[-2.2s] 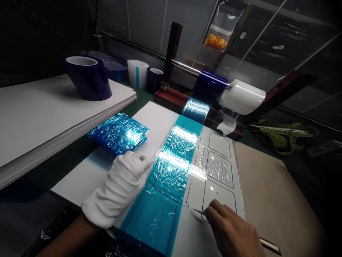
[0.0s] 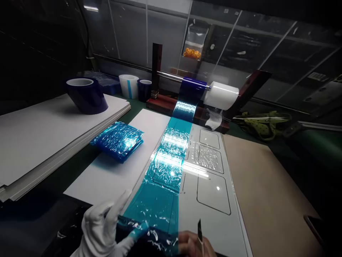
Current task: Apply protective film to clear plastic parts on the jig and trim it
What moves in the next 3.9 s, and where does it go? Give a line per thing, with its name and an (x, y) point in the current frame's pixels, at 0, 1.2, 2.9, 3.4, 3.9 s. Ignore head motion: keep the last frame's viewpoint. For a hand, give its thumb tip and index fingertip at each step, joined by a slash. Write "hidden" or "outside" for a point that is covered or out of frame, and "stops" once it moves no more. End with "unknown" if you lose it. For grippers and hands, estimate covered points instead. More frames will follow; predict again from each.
metal utility knife: hidden (202, 198) hidden hidden (234, 188)
blue film-covered piece: (152, 214) hidden (119, 136) hidden hidden
blue film-covered piece: (166, 170) (166, 170) (159, 198) (120, 132) (130, 132)

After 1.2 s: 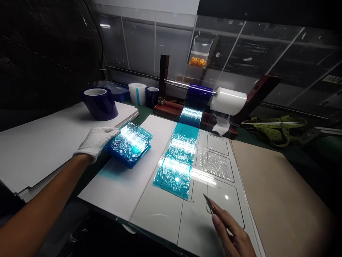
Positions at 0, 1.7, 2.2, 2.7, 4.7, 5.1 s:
metal utility knife: (213, 208) hidden hidden (248, 199) (294, 218) (294, 218)
blue film-covered piece: (174, 176) (167, 205) (129, 138) (135, 138) stops

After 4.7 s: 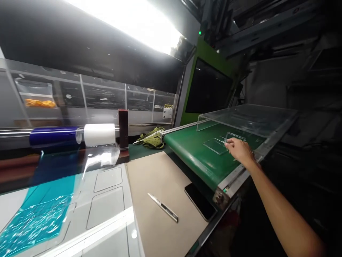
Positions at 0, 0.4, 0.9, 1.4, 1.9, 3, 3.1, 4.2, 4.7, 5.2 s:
clear plastic panel: (215, 146) (217, 146) (156, 140) hidden hidden hidden hidden hidden hidden hidden
clear plastic panel: (236, 138) (239, 137) (196, 117) hidden hidden hidden hidden hidden hidden hidden
curved clear plastic sprue: (226, 142) (227, 140) (176, 121) hidden hidden hidden hidden hidden hidden hidden
right hand: (225, 144)/(225, 143) (221, 132)/(224, 130) (182, 115)/(177, 120) unknown

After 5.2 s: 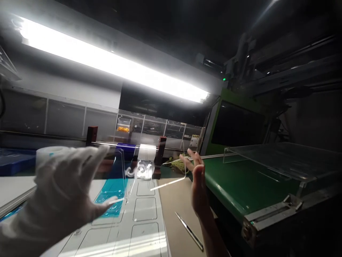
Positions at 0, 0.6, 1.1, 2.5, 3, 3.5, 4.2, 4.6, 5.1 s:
metal utility knife: (189, 231) (189, 231) (189, 231) (189, 231) (176, 215) outside outside outside (197, 241)
clear plastic panel: (112, 173) outside outside hidden hidden outside outside outside outside
clear plastic panel: (168, 166) (153, 242) (151, 255) (170, 198) stops
curved clear plastic sprue: (137, 171) (127, 249) (131, 246) (157, 196) stops
right hand: (197, 169)/(179, 157) outside/(156, 206) outside/(157, 213) (169, 206)/(170, 185) (182, 219)/(182, 225) outside outside outside (193, 242)/(193, 243)

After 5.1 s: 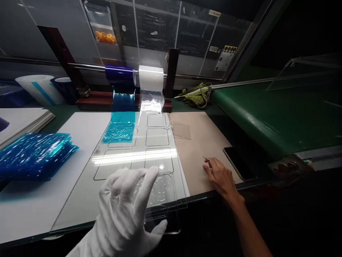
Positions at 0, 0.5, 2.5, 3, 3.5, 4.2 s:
clear plastic panel: (162, 202) (171, 223) (151, 193) stops
clear plastic panel: (181, 131) (181, 131) (181, 131) (179, 126) (171, 187) (165, 187)
curved clear plastic sprue: (169, 127) (169, 127) (169, 127) (168, 125) (193, 181) (179, 182)
left hand: (154, 208)/(154, 168) (153, 191)/(204, 233) unknown
right hand: (205, 165)/(204, 164) (214, 195)/(218, 167) (161, 144)/(164, 125) (171, 116)/(170, 122) (214, 168)/(198, 166) (178, 182)/(175, 190)

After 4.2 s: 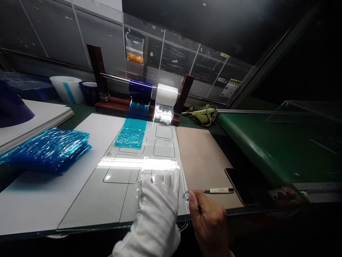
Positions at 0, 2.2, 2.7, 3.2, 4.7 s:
metal utility knife: (219, 191) (217, 190) (203, 190) (176, 219) (192, 226)
clear plastic panel: (170, 200) hidden (150, 212) (157, 227) (170, 224)
right hand: (192, 195)/(187, 202) (212, 192)/(213, 190) (204, 191)/(194, 192) outside/(174, 240) outside/(188, 246)

